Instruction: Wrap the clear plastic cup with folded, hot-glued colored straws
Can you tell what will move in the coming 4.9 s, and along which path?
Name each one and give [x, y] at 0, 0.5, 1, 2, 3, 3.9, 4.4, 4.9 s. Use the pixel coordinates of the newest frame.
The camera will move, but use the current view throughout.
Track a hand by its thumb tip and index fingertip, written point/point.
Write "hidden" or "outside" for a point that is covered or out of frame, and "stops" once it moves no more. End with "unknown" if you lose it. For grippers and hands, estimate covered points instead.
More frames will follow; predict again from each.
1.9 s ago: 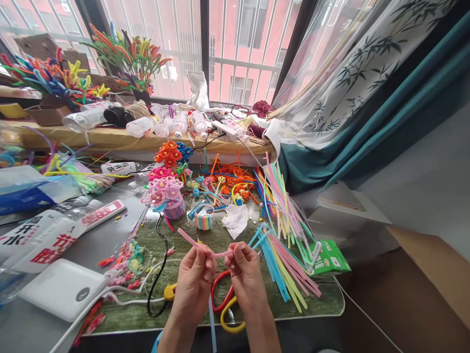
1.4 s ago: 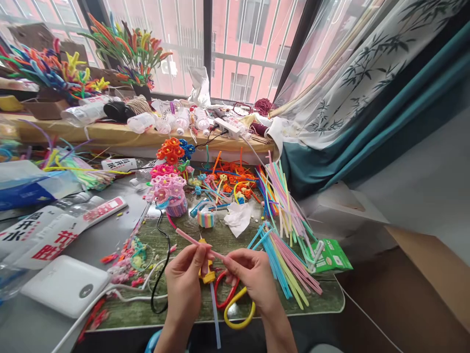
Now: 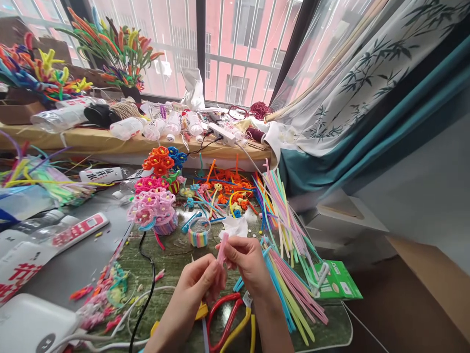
pink straw: [222, 251] [221, 250] [217, 250] [212, 234] [212, 238] stops
left hand: [221, 262]/[220, 286] [221, 260]/[216, 286] [217, 255]/[217, 273] [194, 245]/[206, 240] [198, 243]/[206, 241] [195, 247]/[208, 238] stops
right hand: [222, 247]/[216, 252] [224, 245]/[215, 249] [221, 238]/[218, 243] [217, 232]/[217, 232] [220, 237]/[221, 238] [219, 238]/[220, 239] [223, 236]/[222, 236] [219, 240]/[221, 242]

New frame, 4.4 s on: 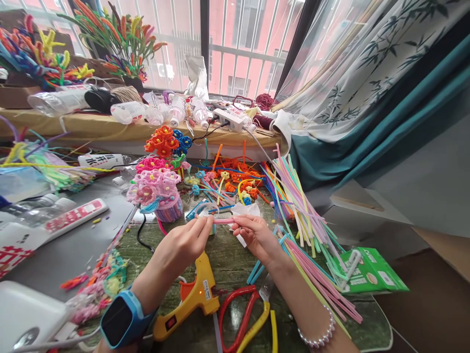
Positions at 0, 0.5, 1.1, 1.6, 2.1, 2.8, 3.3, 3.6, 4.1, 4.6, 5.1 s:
pink straw: [222, 221] [223, 223] [221, 222] [220, 225] [221, 225] [220, 226] [222, 231] [222, 231] [223, 219] [227, 223] [223, 217]
left hand: [201, 229]/[217, 219] [201, 229]/[216, 221] [209, 230]/[217, 225] [218, 227]/[217, 232] [218, 228]/[219, 235] [221, 225]/[221, 231] [226, 234]/[221, 237] [226, 235]/[221, 238] [219, 222]/[217, 220] [222, 229]/[225, 225] [214, 221]/[215, 219]
right hand: [234, 217]/[233, 219] [230, 222]/[231, 226] [224, 225]/[222, 222] [221, 228]/[219, 234] [223, 230]/[219, 236] [223, 228]/[215, 236] [221, 234]/[216, 242] [221, 234]/[215, 242] [225, 222]/[219, 221] [233, 218]/[229, 221] [231, 226]/[232, 217]

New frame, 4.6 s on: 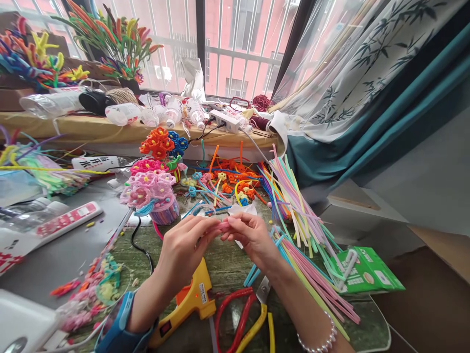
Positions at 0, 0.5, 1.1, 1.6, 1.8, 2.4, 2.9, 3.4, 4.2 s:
left hand: [217, 231]/[221, 227] [209, 223]/[210, 221] [213, 226]/[211, 226] [211, 229]/[210, 233] [211, 230]/[209, 235] [208, 221]/[207, 225] [208, 222]/[208, 227] [209, 223]/[208, 227] [215, 233]/[217, 232]
right hand: [228, 220]/[224, 223] [227, 228]/[227, 219] [232, 225]/[226, 220] [229, 227]/[224, 227] [229, 231]/[223, 232] [231, 227]/[226, 226] [230, 229]/[225, 230] [229, 231]/[225, 231] [227, 233]/[221, 232]

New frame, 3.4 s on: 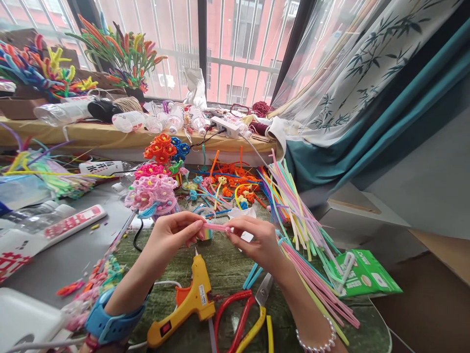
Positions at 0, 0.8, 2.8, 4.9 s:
pink straw: [216, 227] [218, 230] [206, 230] [209, 225]
left hand: [209, 224]/[208, 229] [215, 234]/[217, 234] unknown

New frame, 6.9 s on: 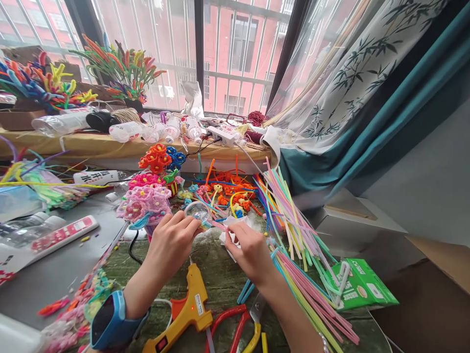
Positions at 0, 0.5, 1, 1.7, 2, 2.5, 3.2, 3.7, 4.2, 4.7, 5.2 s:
pink straw: [220, 226] [217, 228] [218, 233] [219, 229] [220, 229] [219, 231] [225, 261] [219, 232] [216, 215] [214, 208] [214, 207]
clear plastic cup with colored straw stripes: [198, 220] [199, 221] [205, 224] [206, 224] [207, 225] [206, 225] [215, 261] [212, 231] [206, 211] [207, 208] [207, 207]
left hand: [200, 226]/[196, 236] [195, 229]/[198, 239] [204, 233]/[206, 240] [208, 235]/[210, 234] [210, 237]/[211, 235] [202, 237]/[213, 238] [215, 241]/[213, 254] [216, 216]/[210, 225] [215, 200]/[210, 209] [212, 198]/[206, 206] [213, 197]/[206, 206]
right hand: [230, 232]/[225, 236] [225, 235]/[221, 242] [223, 237]/[215, 235] [219, 235]/[219, 234] [219, 234]/[220, 234] [219, 235]/[222, 235] [218, 240]/[222, 249] [216, 239]/[222, 225] [213, 205]/[220, 209] [210, 222]/[214, 205] [213, 229]/[217, 205]

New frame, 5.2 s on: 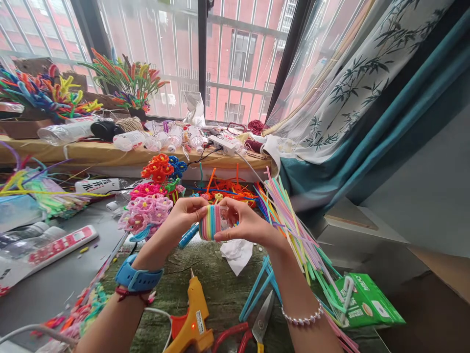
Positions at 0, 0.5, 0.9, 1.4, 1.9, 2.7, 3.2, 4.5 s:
right hand: [217, 244]/[221, 218] [215, 236]/[219, 217] [211, 250]/[215, 216] [211, 243]/[213, 217] [216, 244]/[219, 228] [212, 246]/[220, 222] [214, 229]/[217, 221] [216, 226]/[217, 220]

